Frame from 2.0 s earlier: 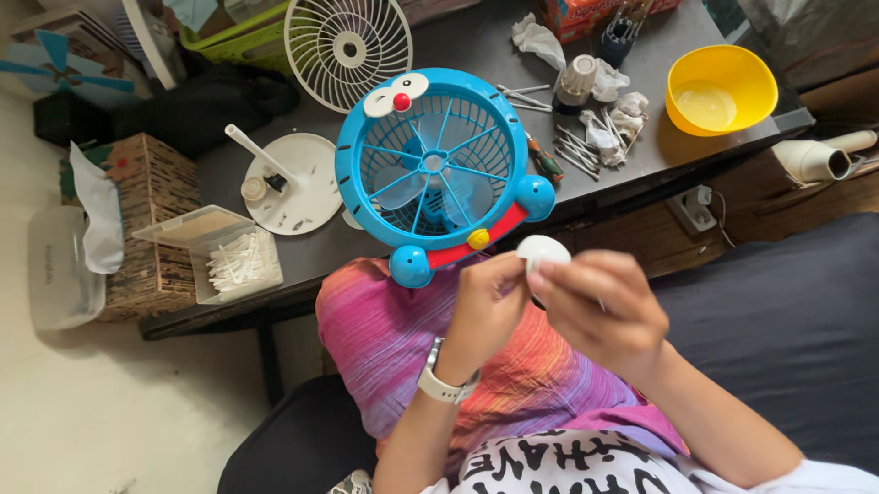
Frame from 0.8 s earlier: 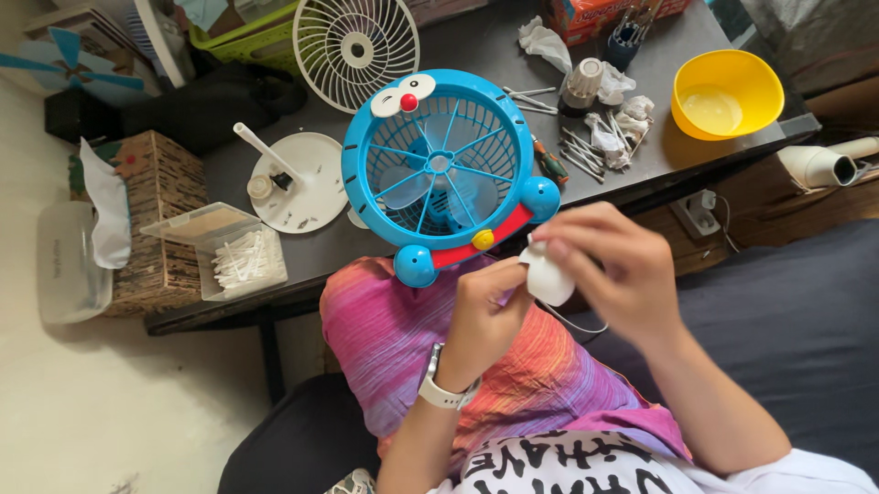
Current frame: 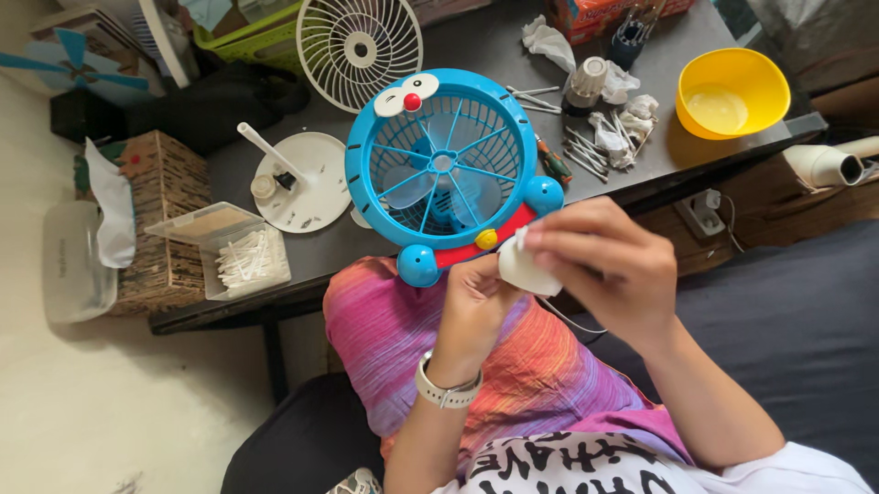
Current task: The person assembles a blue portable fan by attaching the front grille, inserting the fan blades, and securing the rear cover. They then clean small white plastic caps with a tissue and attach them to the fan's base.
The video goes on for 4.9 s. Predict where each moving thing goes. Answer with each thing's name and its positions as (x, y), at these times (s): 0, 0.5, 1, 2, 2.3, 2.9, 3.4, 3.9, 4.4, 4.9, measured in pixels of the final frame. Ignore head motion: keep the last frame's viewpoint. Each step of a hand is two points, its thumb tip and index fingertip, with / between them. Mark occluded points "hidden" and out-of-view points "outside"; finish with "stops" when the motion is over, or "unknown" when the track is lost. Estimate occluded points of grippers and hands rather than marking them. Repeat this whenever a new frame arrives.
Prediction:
white plastic dome cap: (527, 266) (524, 261) (519, 266) (540, 267) (540, 302) (551, 315) (525, 309) (449, 271) (454, 278) (466, 296)
small crumpled white tissue: (523, 240) hidden hidden hidden (578, 304) (547, 270) (506, 282) (599, 228) (630, 124) (631, 130)
left hand: (533, 279)/(541, 264) (530, 283)/(537, 264) (518, 282)/(527, 264) (532, 292)/(541, 279) (533, 317)/(541, 299) (531, 322)/(540, 309) (520, 309)/(525, 301) (453, 280)/(455, 266) (462, 291)/(456, 262) (469, 313)/(469, 296)
right hand: (540, 267)/(541, 245) (531, 295)/(535, 278) (536, 295)/(543, 287) (536, 305)/(530, 302) (564, 316)/(578, 310) (564, 282)/(560, 268) (532, 300)/(528, 279) (617, 222)/(599, 216) (620, 139)/(626, 135) (556, 264)/(553, 245)

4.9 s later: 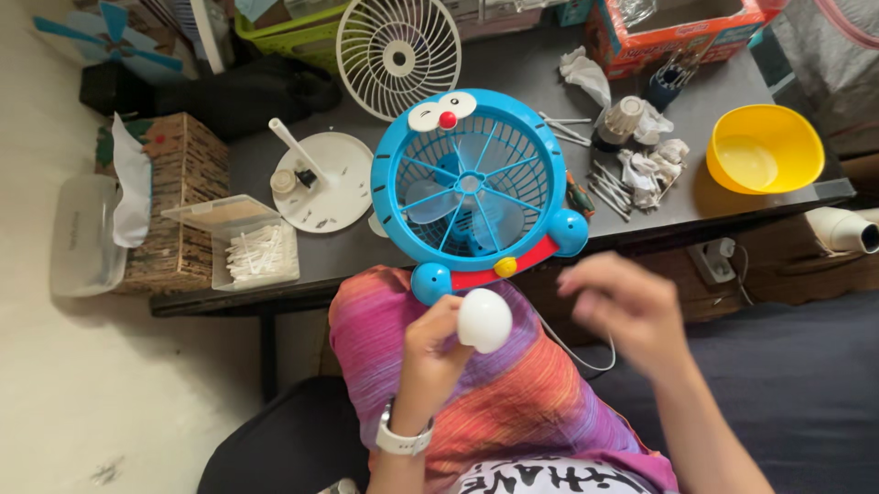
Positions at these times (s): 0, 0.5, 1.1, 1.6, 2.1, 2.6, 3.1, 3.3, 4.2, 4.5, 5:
white plastic dome cap: (483, 320) (522, 366) (546, 373) (597, 334) (603, 315) (538, 326) (578, 283) (603, 249) (564, 224) (590, 214) (576, 217)
left hand: (484, 338)/(487, 321) (513, 371)/(514, 349) (529, 363)/(514, 361) (341, 323)/(338, 300) (457, 331)/(414, 284) (527, 359)/(519, 332) (492, 312)/(478, 288) (407, 284)/(395, 272) (449, 294)/(416, 255) (448, 292)/(411, 253) (449, 291)/(408, 250)
right hand: (581, 300)/(579, 280) (520, 401)/(549, 311) (543, 390)/(573, 336) (660, 327)/(556, 315) (649, 312)/(587, 277) (579, 324)/(547, 298) (564, 313)/(603, 259) (593, 274)/(629, 225) (578, 251)/(566, 201) (602, 233)/(592, 197) (585, 239)/(580, 197)

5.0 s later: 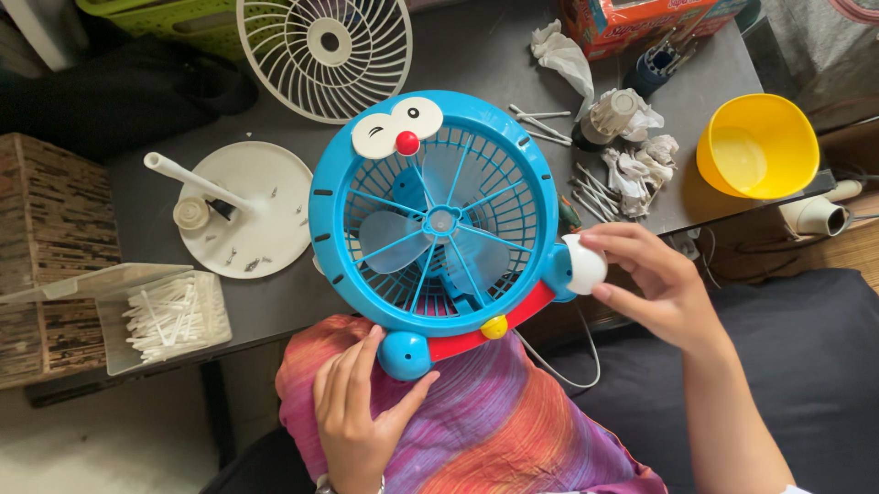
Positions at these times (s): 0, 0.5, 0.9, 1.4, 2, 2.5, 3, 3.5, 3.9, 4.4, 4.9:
white plastic dome cap: (584, 265) (569, 272) (566, 273) (567, 276) (589, 273) (434, 374) (406, 371) (405, 370) (411, 371) (407, 376) (410, 365)
left hand: (431, 370)/(373, 333) (427, 368)/(383, 335) (426, 370)/(382, 334) (428, 374)/(383, 337) (430, 376)/(383, 338) (440, 417)/(394, 380) (413, 407)/(369, 371) (425, 399)/(370, 361) (437, 392)/(381, 358) (420, 415)/(378, 357) (433, 381)/(388, 339)
right hand: (597, 293)/(588, 240) (572, 302)/(579, 248) (576, 309)/(568, 257) (575, 310)/(559, 269) (560, 300)/(586, 244) (433, 370)/(451, 347) (426, 394)/(416, 348) (432, 386)/(419, 339) (427, 401)/(416, 354) (435, 400)/(417, 357) (482, 373)/(479, 350)

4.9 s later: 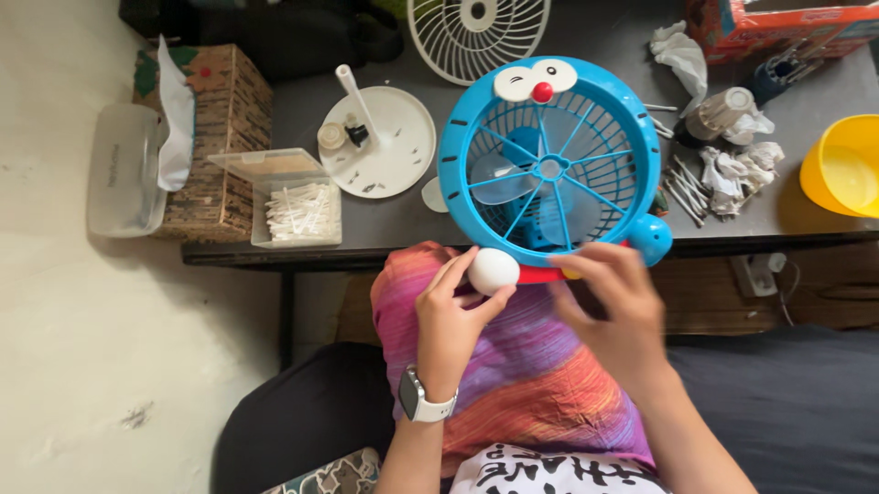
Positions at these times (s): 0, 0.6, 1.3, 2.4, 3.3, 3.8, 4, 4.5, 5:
white plastic dome cap: (434, 195) (434, 195) (468, 254) (695, 216) (672, 245) (704, 263) stops
left hand: (511, 287)/(479, 247) (469, 259)/(427, 225) (439, 252)/(433, 247) (511, 281)/(481, 235) (511, 289)/(481, 242) (511, 289)/(481, 243) (513, 289)/(473, 240) (449, 307)/(426, 263) (398, 321)/(397, 293)
right hand: (556, 286)/(562, 258) (743, 233)/(748, 226) (634, 280)/(615, 265) (642, 249)/(674, 203) (641, 265)/(655, 218) (674, 283)/(669, 266) (651, 296)/(629, 302) (570, 348)/(575, 302) (501, 308)/(481, 274)

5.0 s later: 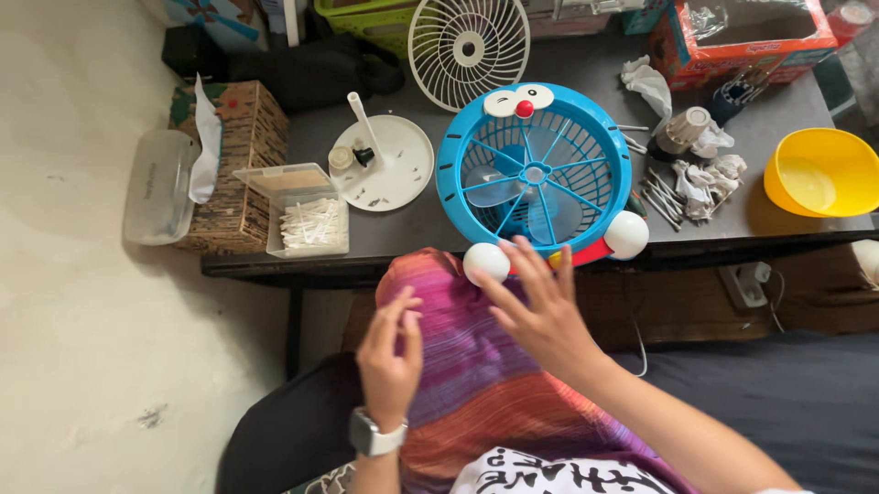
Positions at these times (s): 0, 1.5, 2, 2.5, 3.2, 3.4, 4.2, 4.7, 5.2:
blue Doraemon portable fan: (534, 177) (529, 180) (531, 181) (543, 186) (552, 182) (549, 189) (595, 206) (540, 191) (504, 216)
left hand: (407, 314)/(406, 288) (444, 201)/(426, 188) (457, 187)/(437, 162) (466, 107)/(452, 101) (487, 113)/(505, 93) (480, 124)/(496, 109) (479, 144)/(486, 105) (466, 134)/(448, 143) (436, 170)/(419, 184)
right hand: (500, 304)/(480, 270) (514, 276)/(490, 259) (573, 274)/(564, 220) (592, 276)/(599, 213) (598, 258)/(608, 229) (609, 256)/(612, 232) (719, 228)/(719, 184) (640, 187)/(599, 207) (588, 195)/(566, 227)

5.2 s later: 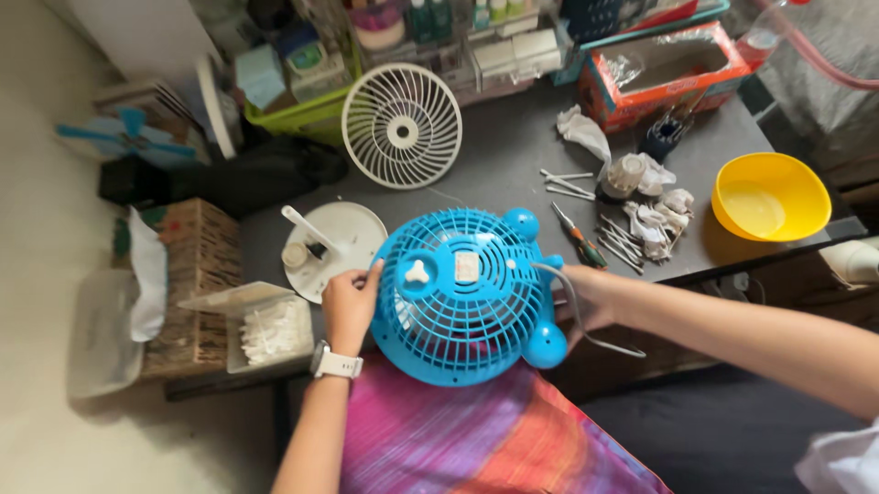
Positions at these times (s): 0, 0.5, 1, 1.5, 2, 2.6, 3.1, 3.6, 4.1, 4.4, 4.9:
blue Doraemon portable fan: (460, 295) (447, 291) (431, 316) (437, 317) (431, 320) (430, 340) (435, 323) (435, 313) stops
white plastic dome cap: hidden hidden hidden hidden hidden hidden (606, 337) (550, 402) (526, 403) (519, 397) (522, 396)
left hand: (382, 263)/(370, 276) (366, 265)/(361, 278) (359, 277)/(356, 285) (364, 274)/(361, 281) (374, 409)/(352, 397) (504, 423)/(491, 402) (506, 395)/(498, 378) (504, 384)/(504, 380) (512, 384)/(510, 375) (515, 382)/(509, 366) (514, 380)/(509, 367)
right hand: (540, 260)/(527, 290) (522, 254)/(520, 259) (516, 303)/(517, 302) (523, 326)/(507, 343) (572, 339)/(583, 341) (511, 369)/(509, 355) (619, 333)/(603, 323) (576, 375)/(538, 377) (547, 373)/(523, 365) (546, 368)/(519, 365) (541, 373)/(523, 368)

